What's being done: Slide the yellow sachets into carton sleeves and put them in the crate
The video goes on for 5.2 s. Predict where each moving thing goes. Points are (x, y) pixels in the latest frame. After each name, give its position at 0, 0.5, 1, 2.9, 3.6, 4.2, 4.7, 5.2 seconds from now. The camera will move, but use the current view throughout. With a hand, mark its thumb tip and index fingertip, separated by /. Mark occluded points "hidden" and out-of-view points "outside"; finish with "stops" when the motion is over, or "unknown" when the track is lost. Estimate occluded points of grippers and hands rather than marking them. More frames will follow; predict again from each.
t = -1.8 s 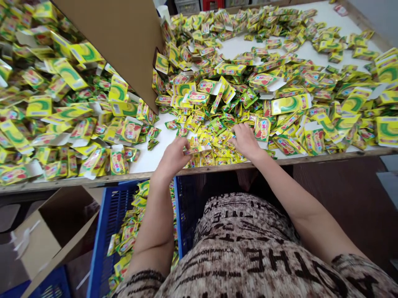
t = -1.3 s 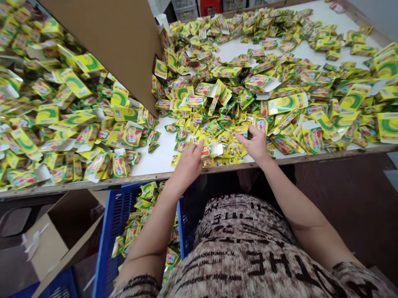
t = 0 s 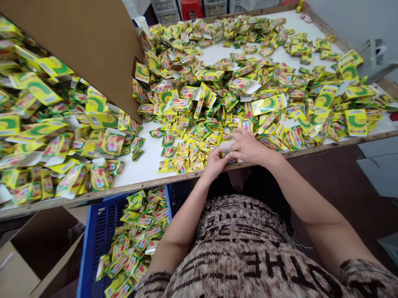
yellow carton sleeve: (246, 125) (246, 125) (246, 125) (246, 125) (246, 129) (215, 139) (215, 143) (224, 148)
bunch of small sachets: hidden hidden hidden (213, 135) (241, 146) (241, 152) (241, 148) (242, 131)
left hand: (237, 155)/(234, 148) (230, 151)/(235, 148) (230, 147)/(230, 142) (149, 262)/(147, 265) (236, 129)/(250, 124) (217, 146)/(209, 138) (224, 149)/(213, 147) (230, 152)/(222, 141)
right hand: (226, 154)/(229, 156) (241, 149)/(242, 144) (235, 144)/(234, 142) (215, 139)/(217, 136) (235, 147)/(240, 144) (241, 153)/(237, 149) (238, 149)/(240, 146) (244, 136)/(247, 126)

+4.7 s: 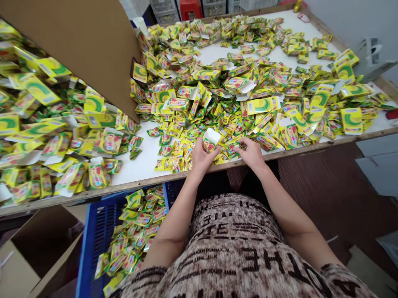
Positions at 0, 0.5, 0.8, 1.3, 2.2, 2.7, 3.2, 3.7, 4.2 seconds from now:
yellow carton sleeve: (211, 142) (221, 147) (225, 147) (224, 148) (225, 152) (225, 151) (225, 153) (197, 187) hidden
bunch of small sachets: (238, 147) (236, 130) (233, 138) (226, 143) hidden hidden hidden hidden hidden
bunch of small sachets: hidden hidden hidden hidden hidden hidden hidden (226, 121) (233, 126)
left hand: (220, 148)/(209, 146) (226, 150)/(219, 140) (227, 148)/(221, 140) (232, 153)/(227, 147) (220, 149)/(226, 142) (223, 146)/(223, 142) (225, 154)/(226, 149) (199, 178)/(202, 170) (148, 241)/(148, 244)
right hand: (234, 148)/(237, 145) (238, 135)/(241, 125) (233, 141)/(229, 135) (231, 145)/(227, 146) (231, 143)/(230, 142) (227, 145)/(225, 141) (229, 150)/(226, 148) (229, 128)/(225, 129) (231, 125)/(235, 124)

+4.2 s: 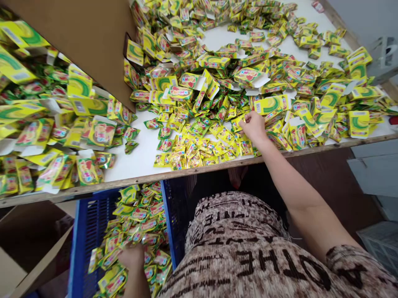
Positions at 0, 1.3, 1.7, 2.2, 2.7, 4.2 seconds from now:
yellow carton sleeve: (201, 94) (201, 94) (201, 93) (242, 144) (240, 147) (243, 149)
bunch of small sachets: (240, 123) (240, 149) (243, 157) (250, 123) (239, 142) hidden
left hand: (146, 237)/(145, 240) (240, 151)/(236, 147) (207, 103)/(200, 92) (238, 149)/(236, 145) (241, 151)/(239, 146) (237, 147)/(237, 140)
right hand: (238, 121)/(242, 120) (238, 155)/(238, 147) (244, 159)/(241, 158) (248, 127)/(246, 122) (243, 139)/(237, 140) (244, 143)/(240, 140)

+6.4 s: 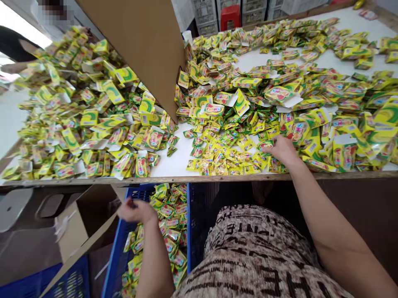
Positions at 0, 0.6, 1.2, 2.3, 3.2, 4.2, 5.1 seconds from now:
yellow carton sleeve: (214, 109) (206, 102) (265, 158) (266, 161) (266, 164) hidden hidden
bunch of small sachets: (267, 146) (271, 152) (279, 146) hidden hidden hidden hidden
bunch of small sachets: hidden hidden hidden hidden hidden (248, 138) (237, 144)
left hand: (136, 199)/(137, 196) (217, 106)/(214, 106) (263, 166)/(267, 164) (267, 164)/(268, 158) (268, 167)/(270, 161) unknown
right hand: (263, 149)/(271, 143) (270, 152)/(272, 148) (274, 149)/(272, 144) (276, 157)/(272, 156) (273, 162)/(271, 160) (247, 139)/(243, 137) (236, 147)/(236, 141)

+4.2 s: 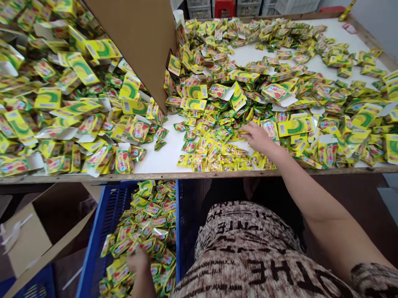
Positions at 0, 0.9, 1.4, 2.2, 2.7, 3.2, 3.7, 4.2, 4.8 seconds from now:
yellow carton sleeve: (194, 104) (188, 101) (183, 98) (257, 156) (256, 158) (261, 159) (261, 157) (263, 160) (259, 162)
bunch of small sachets: (243, 133) (230, 139) (258, 141) (264, 146) hidden hidden hidden hidden hidden
right hand: (241, 134)/(237, 132) (230, 142)/(229, 136) (254, 144)/(258, 141) (266, 157)/(262, 156) (258, 160)/(256, 162) (273, 158)/(269, 154) (262, 156)/(260, 152) (266, 157)/(261, 153) (264, 151)/(262, 152)

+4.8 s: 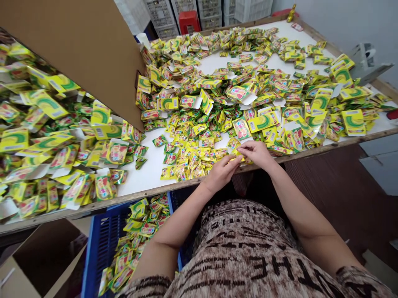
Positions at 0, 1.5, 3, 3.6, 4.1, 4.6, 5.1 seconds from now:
yellow carton sleeve: (242, 129) (242, 129) (242, 129) (243, 129) (235, 142) (233, 155) (227, 155)
bunch of small sachets: hidden (221, 135) (235, 145) (255, 152) (253, 157) (237, 147) (227, 145)
left hand: (236, 168)/(242, 156) (130, 237)/(123, 233) (238, 153)/(231, 147) (242, 138)/(254, 129) (237, 148)/(235, 136) (238, 158)/(235, 150) (236, 160)/(232, 152)
right hand: (237, 148)/(237, 150) (218, 144)/(217, 132) (236, 146)/(237, 146) (250, 153)/(248, 151) (251, 157)/(245, 156) (243, 151)/(239, 153) (227, 152)/(227, 154)

